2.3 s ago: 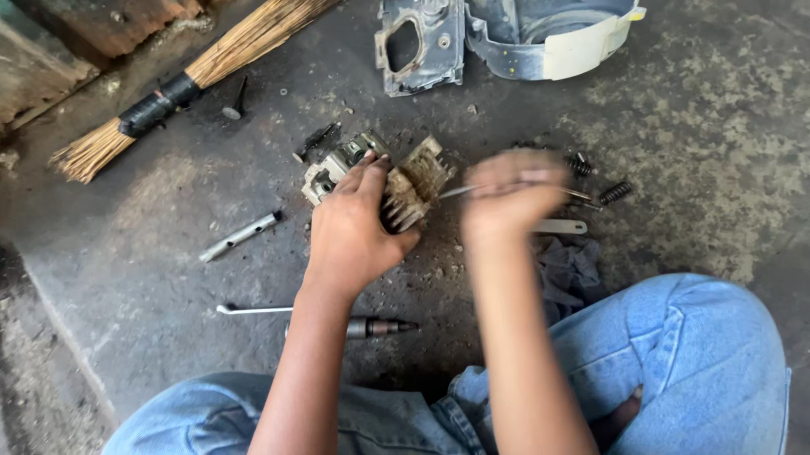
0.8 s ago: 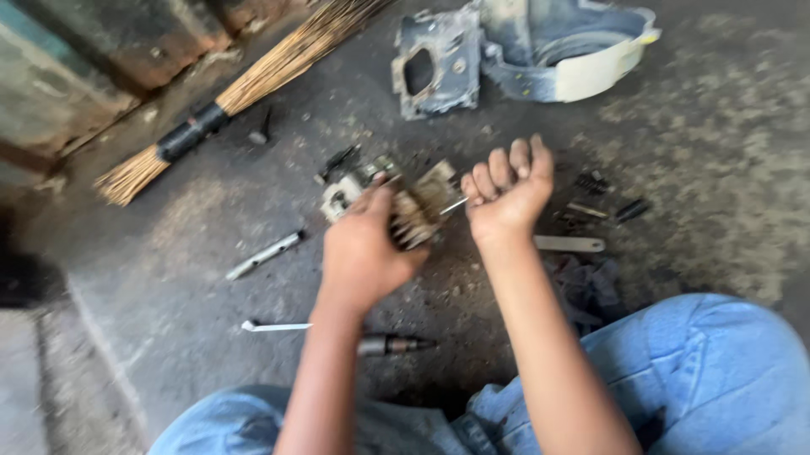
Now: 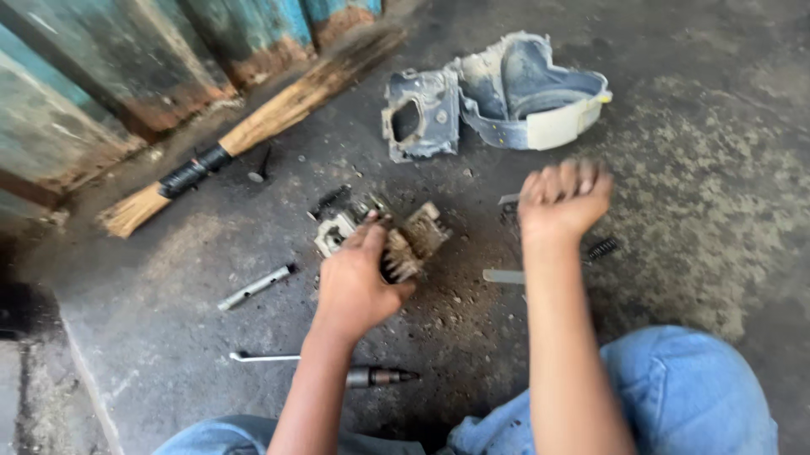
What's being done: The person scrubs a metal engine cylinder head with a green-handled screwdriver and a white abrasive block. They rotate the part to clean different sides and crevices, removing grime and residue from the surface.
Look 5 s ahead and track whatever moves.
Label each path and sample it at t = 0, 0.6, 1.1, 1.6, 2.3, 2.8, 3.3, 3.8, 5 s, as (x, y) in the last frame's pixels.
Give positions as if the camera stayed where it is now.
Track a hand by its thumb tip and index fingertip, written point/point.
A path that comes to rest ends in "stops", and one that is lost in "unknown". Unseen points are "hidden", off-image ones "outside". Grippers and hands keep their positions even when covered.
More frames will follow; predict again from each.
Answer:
green-handled screwdriver: (532, 196) (521, 195) (509, 194) hidden hidden (488, 219) (472, 217) (462, 215) (446, 208)
left hand: (404, 285)/(380, 230) (412, 292)/(391, 234) (414, 290)/(396, 239) (419, 289)/(408, 242) (428, 294)/(409, 237) (420, 292)/(408, 233) (421, 285)/(399, 227) (420, 285)/(399, 231) (415, 279)/(386, 227)
right hand: (590, 163)/(563, 194) (480, 156)/(462, 188) (612, 167)/(560, 218) (504, 192)/(488, 230) (528, 176)/(503, 217) (565, 184)/(535, 223) (527, 179)/(516, 209) (511, 174)/(505, 203) (493, 158)/(485, 191)

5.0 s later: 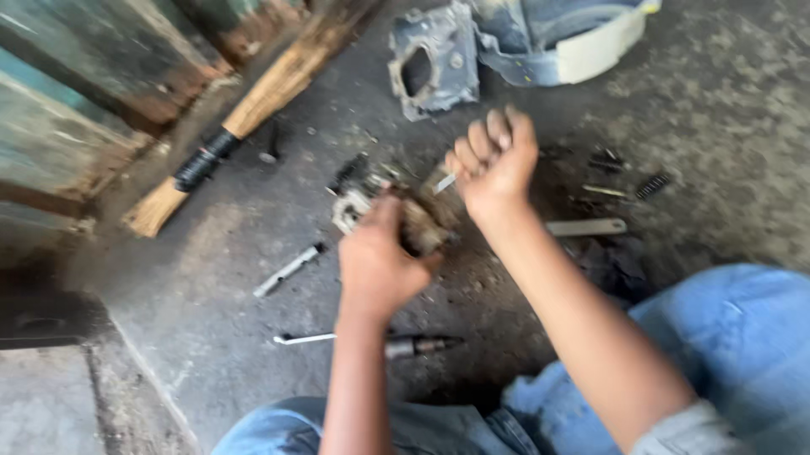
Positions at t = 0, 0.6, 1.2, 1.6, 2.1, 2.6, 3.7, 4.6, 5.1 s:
grimy finned metal cylinder head: (397, 215) (396, 211) (393, 215) (400, 220) (389, 214) (404, 212) (415, 215) (419, 219) (421, 216)
green-handled screwdriver: (463, 173) (477, 157) (440, 186) (513, 137) (550, 184) hidden (562, 182) stops
flat pale scraper blade: (577, 229) (577, 229) (577, 229) (577, 229) (555, 234) (523, 176) (471, 223) (483, 220) (500, 200)
left hand: (436, 254)/(399, 201) (425, 255)/(389, 200) (426, 256)/(399, 206) (420, 262)/(393, 204) (405, 260)/(376, 195) (432, 257)/(400, 202) (458, 256)/(425, 213) (461, 260)/(424, 216) (461, 267)/(428, 221)
right hand: (511, 110)/(505, 149) (529, 103)/(531, 141) (495, 121)/(492, 162) (573, 64)/(563, 100) (561, 238)/(558, 212) (532, 200)/(530, 192) (476, 226)/(488, 240) (482, 227)/(496, 237) (493, 202)/(525, 211)

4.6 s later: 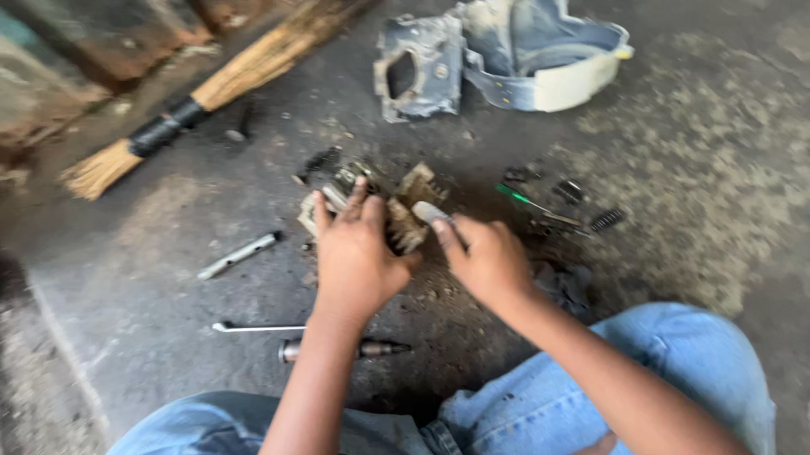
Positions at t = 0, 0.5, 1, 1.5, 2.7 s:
flat pale scraper blade: (439, 219) (458, 202) (441, 223) (440, 225) (466, 196)
right hand: (438, 226)/(451, 237) (452, 203)/(481, 215) (434, 223)/(463, 230) (433, 222)/(465, 238) (453, 210)/(472, 227)

